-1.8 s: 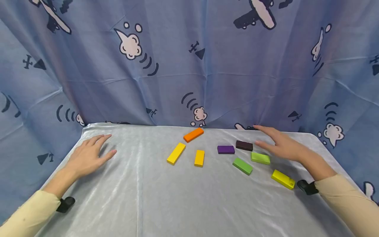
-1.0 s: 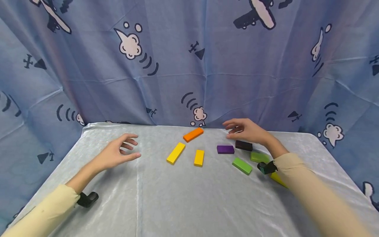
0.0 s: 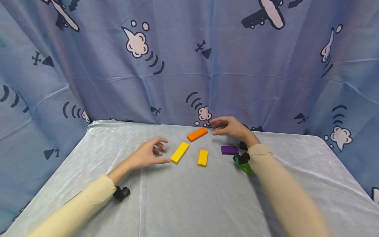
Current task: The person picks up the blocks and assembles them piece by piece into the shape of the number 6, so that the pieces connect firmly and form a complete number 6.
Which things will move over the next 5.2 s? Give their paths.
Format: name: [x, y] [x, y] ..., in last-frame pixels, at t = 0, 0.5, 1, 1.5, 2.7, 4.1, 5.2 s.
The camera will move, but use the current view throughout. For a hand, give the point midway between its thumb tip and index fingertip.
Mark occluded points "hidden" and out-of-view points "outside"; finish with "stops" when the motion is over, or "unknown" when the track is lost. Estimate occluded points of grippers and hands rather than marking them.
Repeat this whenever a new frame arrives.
left hand: [175, 151] [183, 150] [184, 153] stops
right hand: [218, 128] [215, 126] [212, 128] [211, 129] [209, 132] [208, 132] [206, 132]

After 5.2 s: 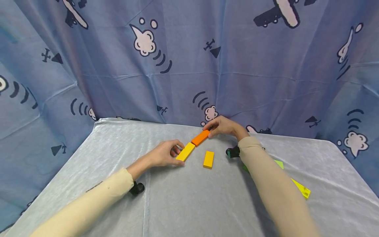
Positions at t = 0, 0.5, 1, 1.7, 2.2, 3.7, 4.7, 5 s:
right hand: [212, 133] [211, 133] [210, 133] [209, 133] [214, 130] [231, 142] [234, 154] [226, 156]

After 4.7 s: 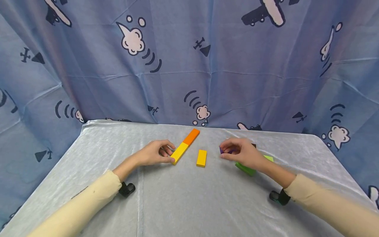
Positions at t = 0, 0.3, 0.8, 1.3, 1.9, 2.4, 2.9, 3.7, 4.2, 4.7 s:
short golden-yellow block: [201, 158] [201, 158] [201, 158] [201, 158] [201, 158] [202, 158] [202, 158] [201, 164] [196, 164] [192, 162]
right hand: [226, 152] [218, 154] [211, 157] [208, 157] [208, 159] [208, 158] [209, 158] [208, 164] [203, 163] [200, 161]

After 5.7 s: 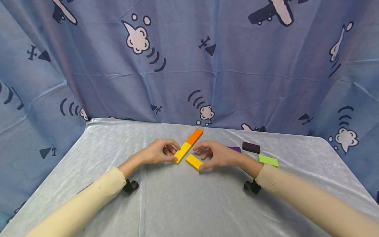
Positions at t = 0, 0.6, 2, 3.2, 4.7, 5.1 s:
right hand: [202, 160] [204, 165] [204, 160] [203, 160] [249, 148] [248, 148]

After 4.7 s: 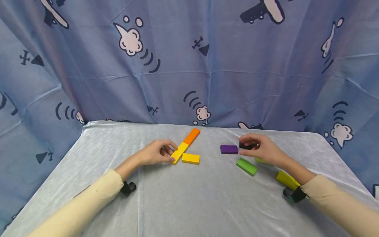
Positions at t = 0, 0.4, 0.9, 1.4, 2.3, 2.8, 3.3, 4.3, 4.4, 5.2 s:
purple block: [229, 149] [229, 149] [229, 149] [229, 149] [229, 149] [230, 146] [226, 156] [219, 163] [218, 163] [212, 164]
right hand: [245, 146] [244, 146] [237, 147] [234, 148] [235, 150] [236, 149] [232, 158] [224, 165] [224, 165] [217, 166]

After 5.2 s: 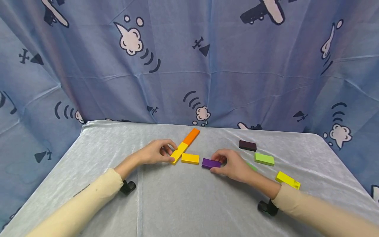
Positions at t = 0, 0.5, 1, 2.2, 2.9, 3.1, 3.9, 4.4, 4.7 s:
right hand: [217, 166] [215, 166] [215, 164] [214, 165] [214, 165] [214, 165] [238, 157] [259, 158] [268, 158]

